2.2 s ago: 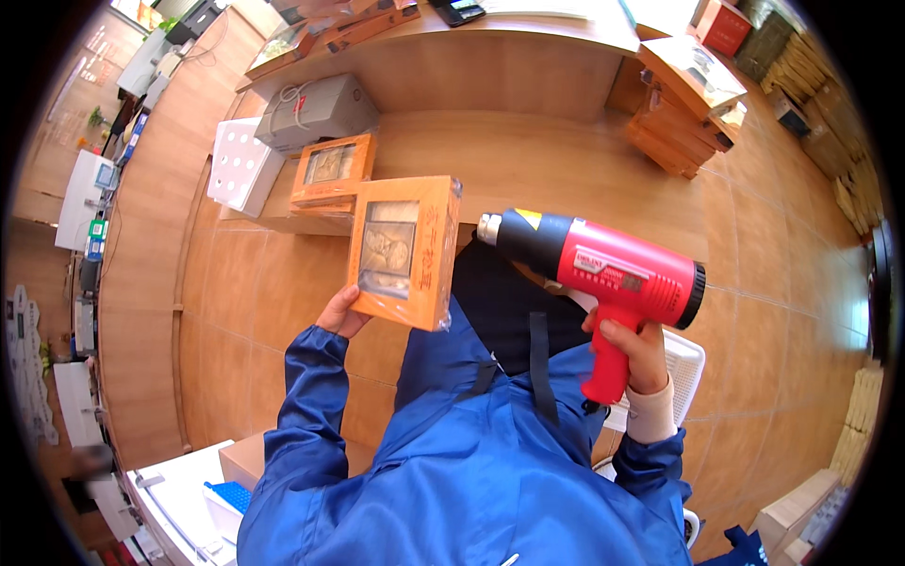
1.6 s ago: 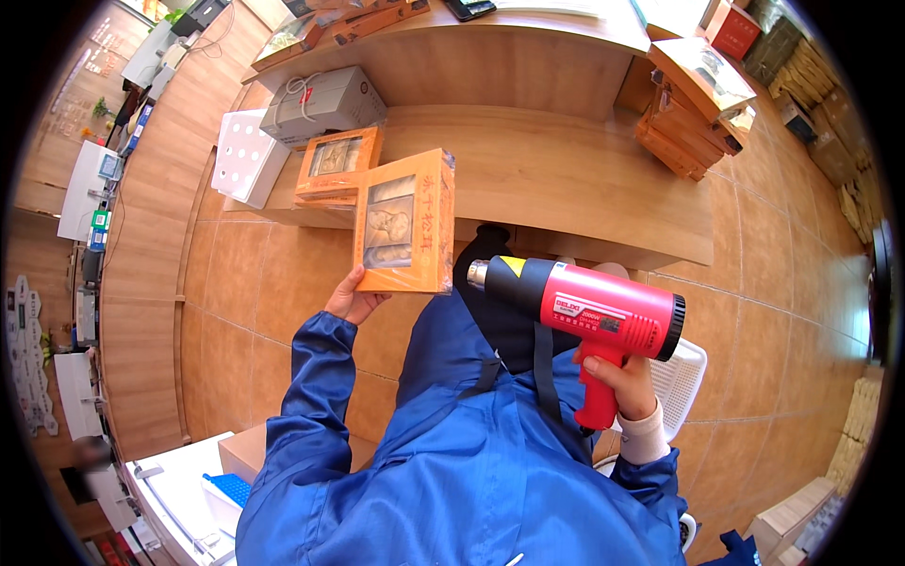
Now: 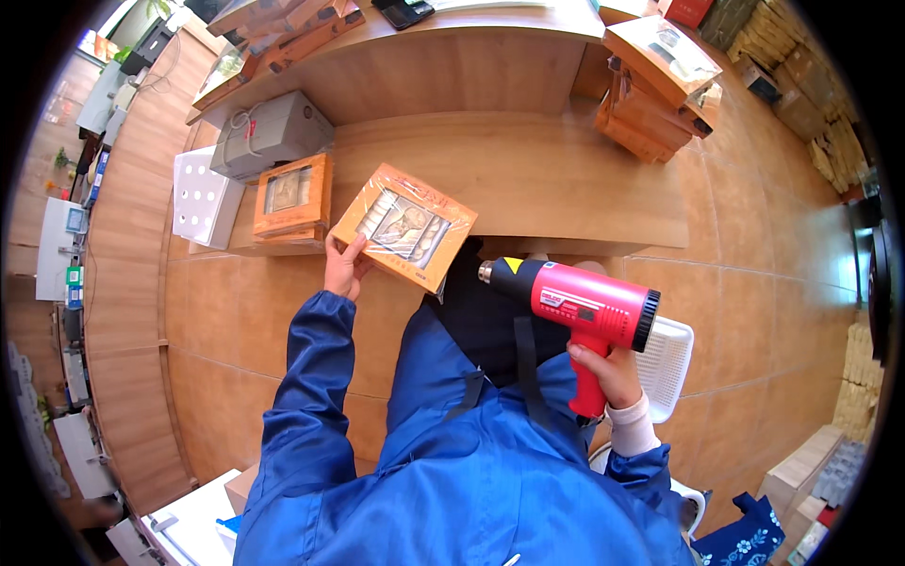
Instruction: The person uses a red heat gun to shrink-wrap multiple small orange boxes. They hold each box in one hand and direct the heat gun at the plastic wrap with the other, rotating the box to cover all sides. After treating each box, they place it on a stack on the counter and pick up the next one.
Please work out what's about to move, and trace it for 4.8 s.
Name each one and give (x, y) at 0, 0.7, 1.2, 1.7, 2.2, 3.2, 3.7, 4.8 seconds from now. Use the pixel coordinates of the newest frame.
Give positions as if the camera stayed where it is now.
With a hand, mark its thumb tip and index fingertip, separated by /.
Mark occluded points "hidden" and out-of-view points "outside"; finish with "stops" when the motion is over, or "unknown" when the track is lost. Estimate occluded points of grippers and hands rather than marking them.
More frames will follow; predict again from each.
orange window box in shrink wrap: (404, 228) (380, 231) (390, 238) (377, 230) (381, 239) (409, 283) (382, 282) (382, 319)
red heat gun: (577, 301) (558, 327) (583, 301) (557, 332) (579, 304) (579, 291) (601, 318) (576, 308)
left hand: (362, 237)/(349, 227) (330, 251)/(327, 244) (332, 256)/(342, 248) (327, 255)/(307, 239) (327, 261)/(302, 237) (357, 277)/(339, 237) (324, 274)/(328, 251) (327, 279)/(349, 263)
right hand: (574, 350)/(581, 329) (556, 386)/(562, 356) (573, 360)/(582, 333) (555, 387)/(564, 353) (574, 357)/(585, 332) (573, 347)/(582, 320) (594, 382)/(602, 349) (573, 376)/(580, 337)

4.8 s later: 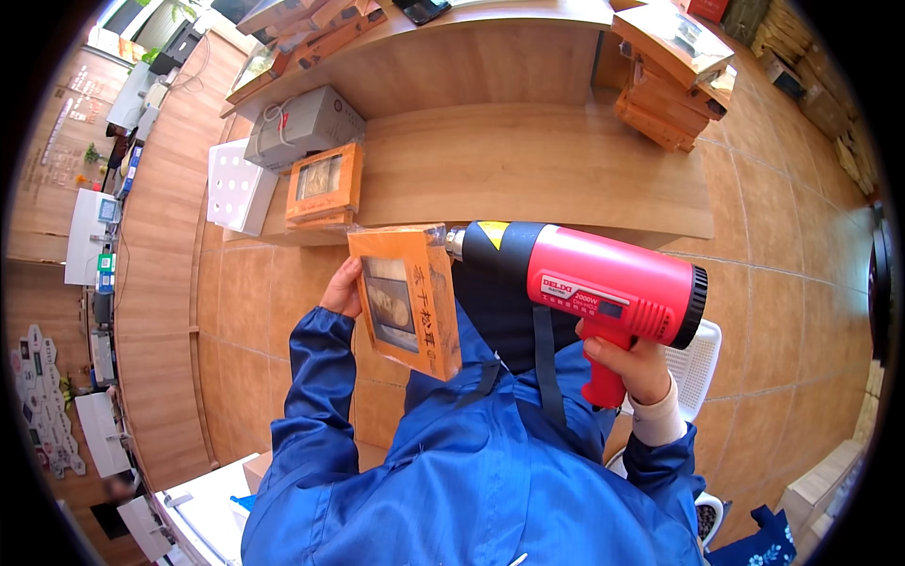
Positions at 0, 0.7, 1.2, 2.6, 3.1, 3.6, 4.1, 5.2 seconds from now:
orange window box in shrink wrap: (406, 299) (383, 261) (407, 285) hidden (438, 262) (439, 246) (439, 249) (483, 240)
red heat gun: (591, 280) (575, 331) (586, 284) (612, 315) (641, 302) (617, 311) (646, 284) (639, 295)
left hand: (354, 258)/(376, 245) (332, 243)/(356, 231) (360, 245)/(379, 241) unknown
right hand: (588, 348)/(595, 310) (580, 392)/(583, 357) (583, 347)/(590, 314) (610, 368)/(620, 341) (633, 367)/(643, 334) (613, 390)/(618, 343) (637, 345)/(648, 320) (629, 347)/(638, 328)

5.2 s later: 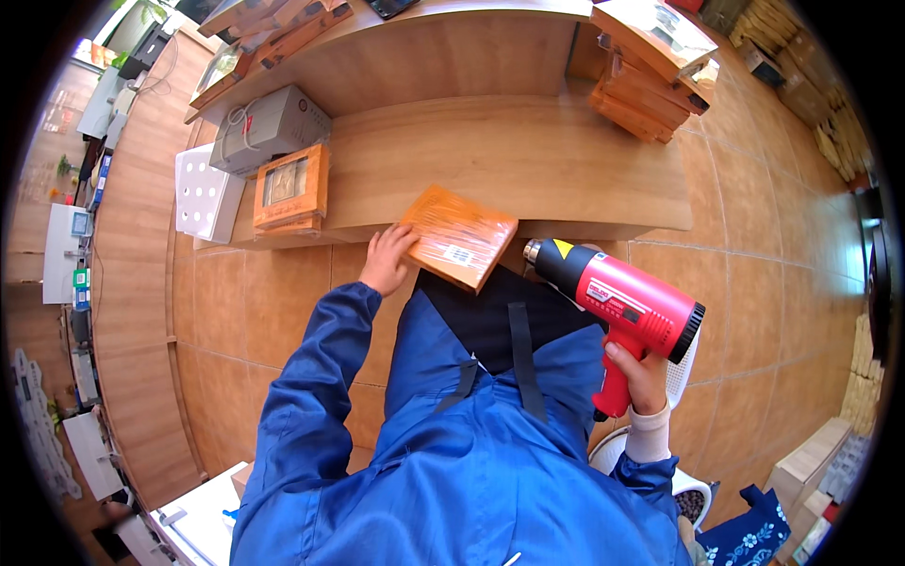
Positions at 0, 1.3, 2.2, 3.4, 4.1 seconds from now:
orange window box in shrink wrap: (455, 239) (452, 232) (413, 212) (455, 224) (438, 227)
red heat gun: (618, 296) (621, 294) (585, 311) (580, 327) (582, 323)
left hand: (401, 259)/(413, 238) (398, 248)/(410, 243) (396, 256)/(369, 241) (415, 235)/(425, 237) (403, 252)/(407, 251)
right hand: (609, 349)/(618, 328) (604, 348)/(614, 326) (576, 367)/(586, 344) (572, 378)/(581, 360) (572, 375)/(583, 355)

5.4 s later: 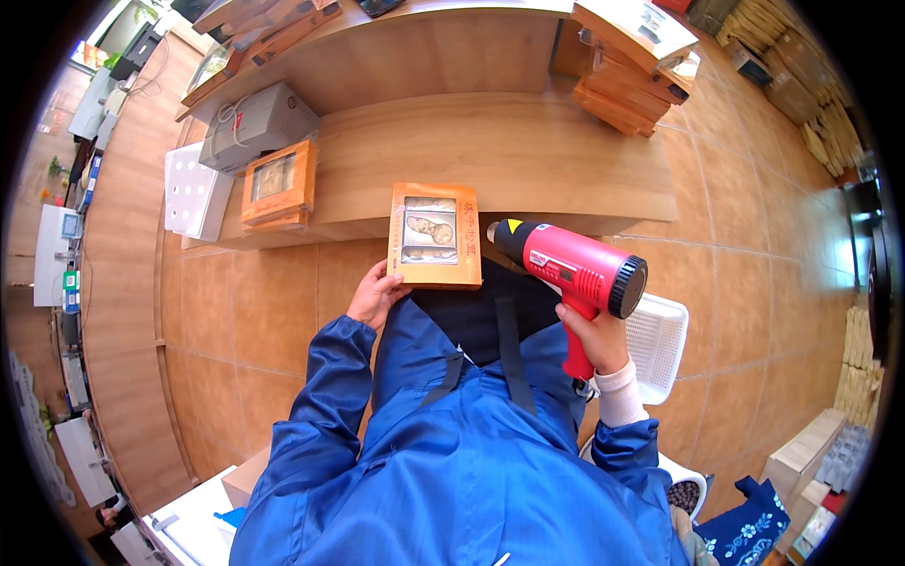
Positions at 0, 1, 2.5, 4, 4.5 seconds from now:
orange window box in shrink wrap: (434, 235) (447, 236) (436, 307) (376, 216) (374, 219)
red heat gun: (564, 265) (560, 276) (560, 268) (529, 310) (537, 299)
left hand: (401, 274)/(401, 258) (407, 289)/(398, 258) (364, 265)/(391, 261) (335, 244)/(337, 234) (332, 252)/(332, 241)
right hand: (563, 310)/(573, 288) (553, 334)/(565, 306) (559, 326)/(569, 301) (533, 367)/(539, 337) (539, 357)/(546, 331)

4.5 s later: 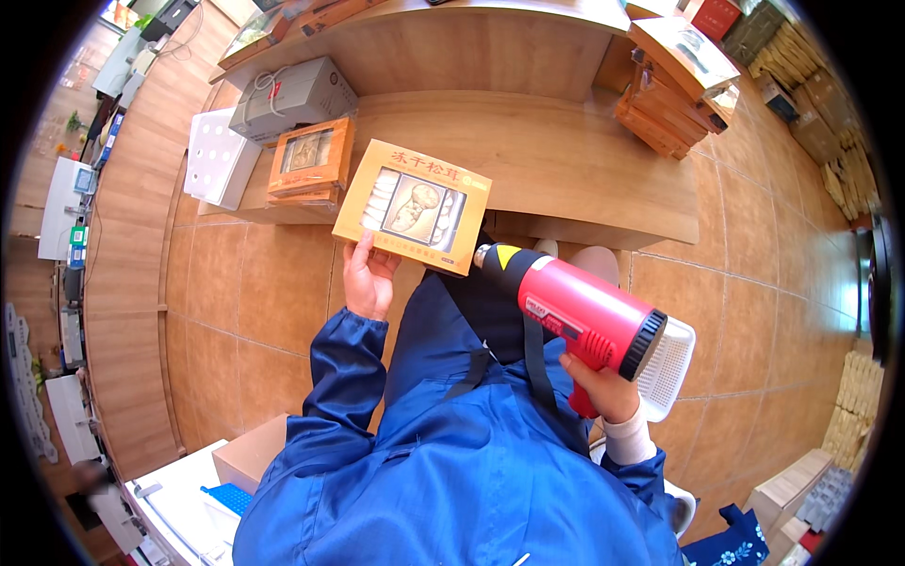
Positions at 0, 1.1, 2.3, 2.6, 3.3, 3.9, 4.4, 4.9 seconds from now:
orange window box in shrink wrap: (413, 205) (436, 242) (433, 234) (440, 240) (424, 297) (461, 176) (470, 223) (469, 222)
red heat gun: (571, 304) (608, 278) (556, 288) (545, 291) (618, 279) (644, 270) (625, 283) (609, 293)
left hand: (365, 234)/(366, 222) (381, 244)/(381, 223) (374, 237)/(372, 224) (382, 241)/(378, 226) (395, 231)/(408, 232) (443, 224)/(435, 180) (434, 222)/(415, 214) (424, 225)/(418, 217)
right hand: (567, 362)/(576, 337) (597, 330)/(608, 310) (554, 345)/(563, 313) (551, 346)/(559, 314) (604, 340)/(615, 318) (626, 324)/(637, 305) (613, 328)/(625, 313) (600, 341)/(611, 323)

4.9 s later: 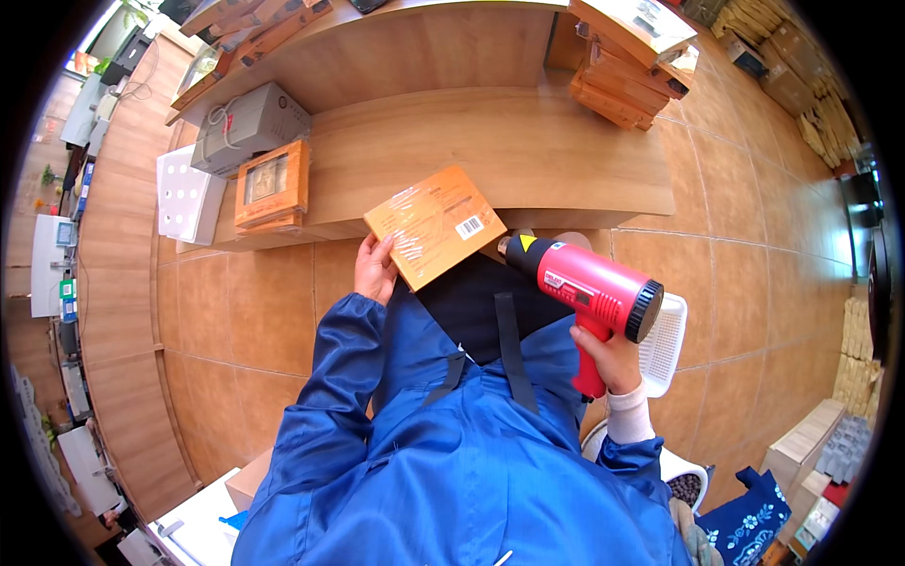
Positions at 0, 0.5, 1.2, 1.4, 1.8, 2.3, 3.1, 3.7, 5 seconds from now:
orange window box in shrink wrap: (434, 226) (431, 254) (439, 274) (442, 278) (431, 273) (416, 231) (428, 210) (414, 209) (398, 232)
red heat gun: (580, 282) (574, 271) (540, 267) (574, 261) (580, 303) (558, 297) (547, 298) (571, 295) (584, 298)
left hand: (389, 237)/(383, 229) (374, 259)/(371, 242) (395, 273)/(381, 242) (396, 280)/(367, 234) (383, 275)/(361, 237) (386, 262)/(378, 264) (388, 212)/(390, 215) (369, 220)/(368, 220) (347, 246)/(360, 243)
right hand: (576, 333)/(587, 312) (572, 325)/(584, 303) (542, 324)/(553, 293) (570, 315)/(582, 291) (581, 355)/(593, 328) (560, 351)/(571, 327) (547, 358)/(556, 332) (563, 353)/(574, 333) (577, 356)/(588, 333)

